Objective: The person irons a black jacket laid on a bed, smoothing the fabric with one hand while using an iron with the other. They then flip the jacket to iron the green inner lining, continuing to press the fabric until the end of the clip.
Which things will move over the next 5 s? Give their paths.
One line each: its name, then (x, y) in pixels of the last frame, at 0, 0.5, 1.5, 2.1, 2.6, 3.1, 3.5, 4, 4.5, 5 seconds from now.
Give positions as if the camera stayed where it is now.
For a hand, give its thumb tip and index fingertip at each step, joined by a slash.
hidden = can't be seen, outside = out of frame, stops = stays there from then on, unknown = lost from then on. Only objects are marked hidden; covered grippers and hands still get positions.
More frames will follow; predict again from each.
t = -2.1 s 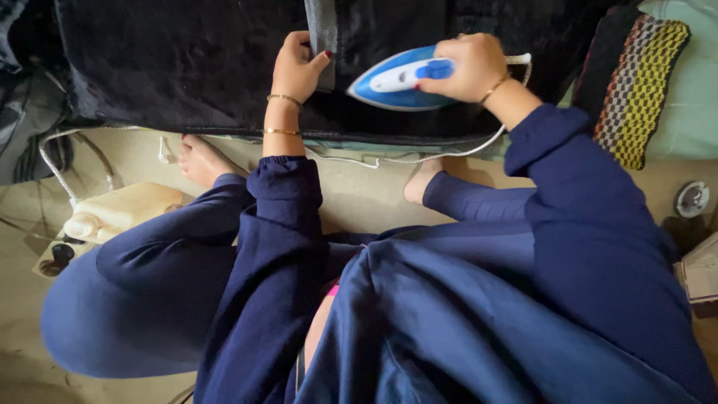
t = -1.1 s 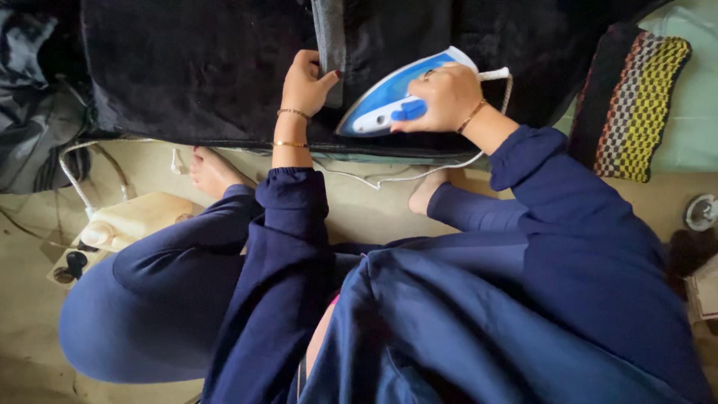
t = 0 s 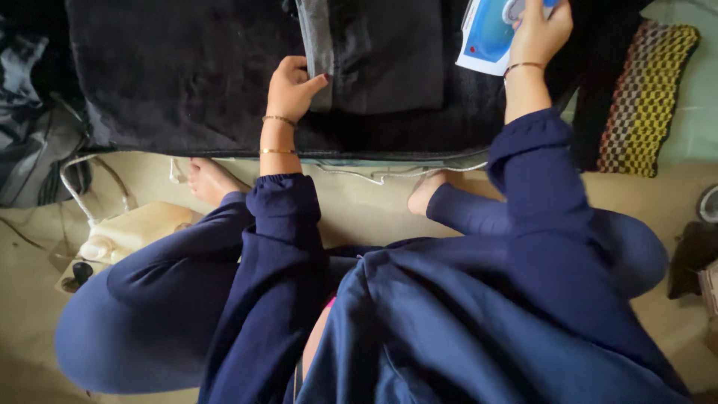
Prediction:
blue and white iron: (494, 31) (505, 47) (505, 52) (509, 56) (532, 45) (518, 29) (507, 18) (506, 3) stops
folded black garment with gray waistband: (372, 54) (371, 56) (368, 54) (366, 54) (367, 50) (367, 42) (369, 53) (365, 48) (372, 30) (374, 31)
left hand: (325, 78)/(311, 64) (321, 73)/(308, 60) (319, 68)/(306, 55) (319, 65)/(306, 52) (320, 67)/(306, 55) (320, 73)/(308, 59) (321, 75)/(308, 62) (321, 70)/(308, 60) (319, 50)/(324, 57) (336, 66)/(341, 61)
right hand: outside (523, 40)/(536, 30) (501, 57)/(513, 54) (498, 68)/(503, 69) (534, 43)/(536, 52) unknown

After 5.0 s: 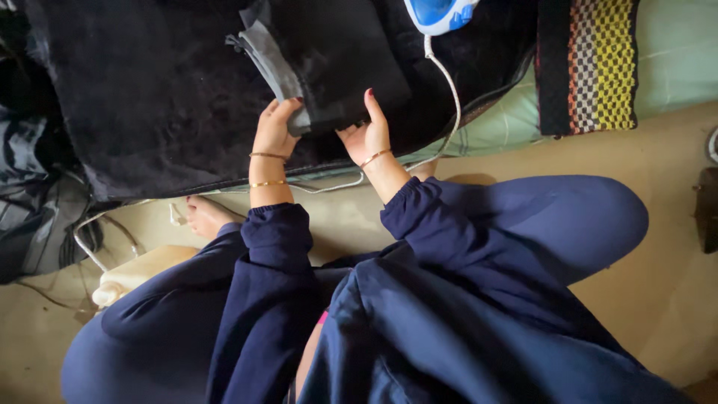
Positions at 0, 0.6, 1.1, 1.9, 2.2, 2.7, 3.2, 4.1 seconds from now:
folded black garment with gray waistband: (325, 62) (385, 67) outside (637, 90) (648, 81) (691, 44) (618, 81) outside
left hand: (297, 101)/(301, 96) (238, 79)/(263, 107) (352, 68)/(383, 75) (558, 142)/(578, 115) (557, 142)/(573, 111) (556, 139)/(570, 109) (551, 138)/(564, 108) (611, 115)/(620, 84)
right hand: (369, 93)/(352, 92) (411, 95)/(416, 65) outside (617, 119)/(640, 123) (644, 106)/(662, 110) (698, 64)/(702, 64) (605, 120)/(620, 117) (669, 49)/(690, 27)

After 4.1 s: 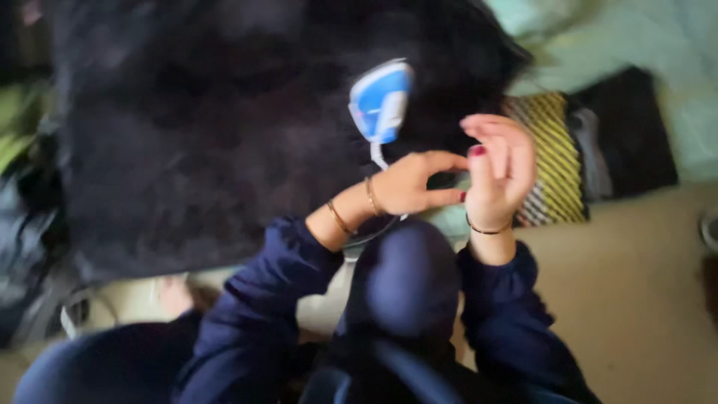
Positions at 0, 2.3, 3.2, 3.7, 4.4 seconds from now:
green vest jacket with black lining: hidden outside (196, 97) (187, 120) (185, 139)
left hand: (456, 198)/(467, 167) (58, 42)/(2, 7) (165, 191)/(126, 131) (132, 154)/(134, 138) (76, 216)/(82, 224)
right hand: (474, 144)/(486, 124) (153, 157)/(147, 121) (348, 4)/outside (326, 38)/(325, 28) (317, 48)/(331, 57)

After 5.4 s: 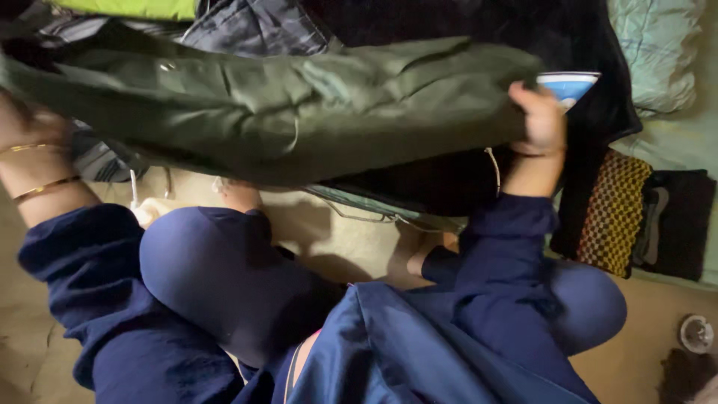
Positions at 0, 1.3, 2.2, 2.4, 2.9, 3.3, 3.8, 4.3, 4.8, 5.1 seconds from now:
green vest jacket with black lining: (286, 107) (347, 49) (337, 128) (338, 129) (333, 120) (334, 130) (334, 132) (347, 112) (351, 88) (343, 89)
left hand: (51, 85)/(61, 77) (112, 79)/(119, 71) (189, 144)/(171, 111) (182, 147)/(165, 130) (144, 107)/(121, 65) (170, 134)/(154, 105) (184, 129)/(168, 110) (218, 1)/outside outside (284, 9)/(292, 3)
right hand: (517, 88)/(510, 69) (567, 86)/(564, 101) (483, 199)/(488, 203) (479, 201)/(483, 203) (501, 199)/(492, 175) (476, 217)/(481, 204) (464, 187)/(485, 169) (396, 79)/(411, 51) (375, 48)/(394, 13) (417, 28)/(424, 6)

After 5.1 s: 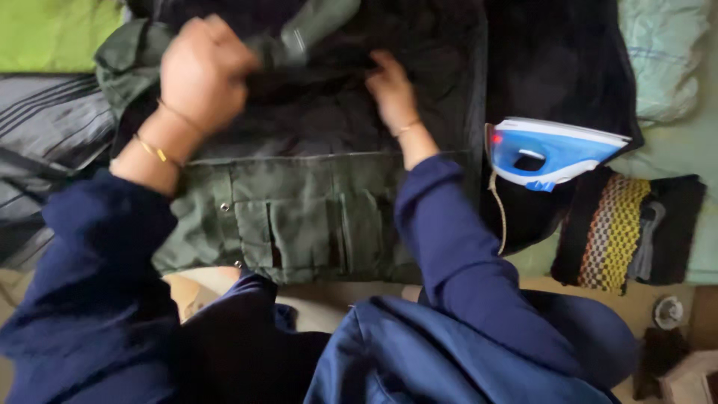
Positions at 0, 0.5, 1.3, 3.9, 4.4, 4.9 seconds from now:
green vest jacket with black lining: (309, 151) (328, 165) (322, 168) (323, 162) (321, 168) (313, 164)
left hand: (235, 82)/(243, 75) (235, 212)/(250, 189) (202, 138)/(177, 125) unknown
right hand: (380, 83)/(385, 56) (517, 161)/(487, 129) (405, 139)/(417, 114) (372, 56)/(374, 55) (357, 132)/(360, 131) (460, 182)/(463, 183)

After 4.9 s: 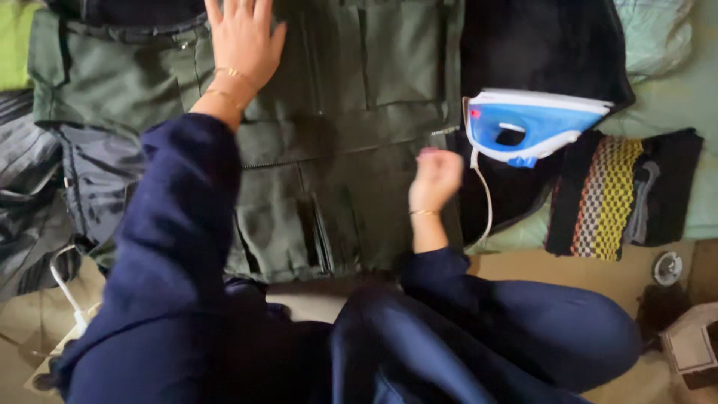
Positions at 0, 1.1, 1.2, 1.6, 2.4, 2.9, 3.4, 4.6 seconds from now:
blue and white iron: (530, 127) (477, 126) (474, 132) (504, 146) (522, 161) (518, 162) (495, 157) (310, 119)
green vest jacket with black lining: (280, 140) (280, 140) (280, 140) (280, 140) (247, 167) (254, 168) (233, 173) (233, 173)
left hand: (280, 43)/(265, 8) (287, 150)/(285, 126) (286, 150)/(286, 126) (335, 168)/(333, 165) (395, 159)/(391, 158) (419, 157)/(412, 157) (285, 151)/(282, 137) (258, 169)/(248, 151)
right hand: (428, 156)/(432, 157) (502, 99)/(499, 103) (495, 103)/(494, 107) (523, 125)/(523, 126) (527, 151)/(528, 154) (522, 148)/(522, 149) (503, 134)/(507, 124) (326, 85)/(345, 74)

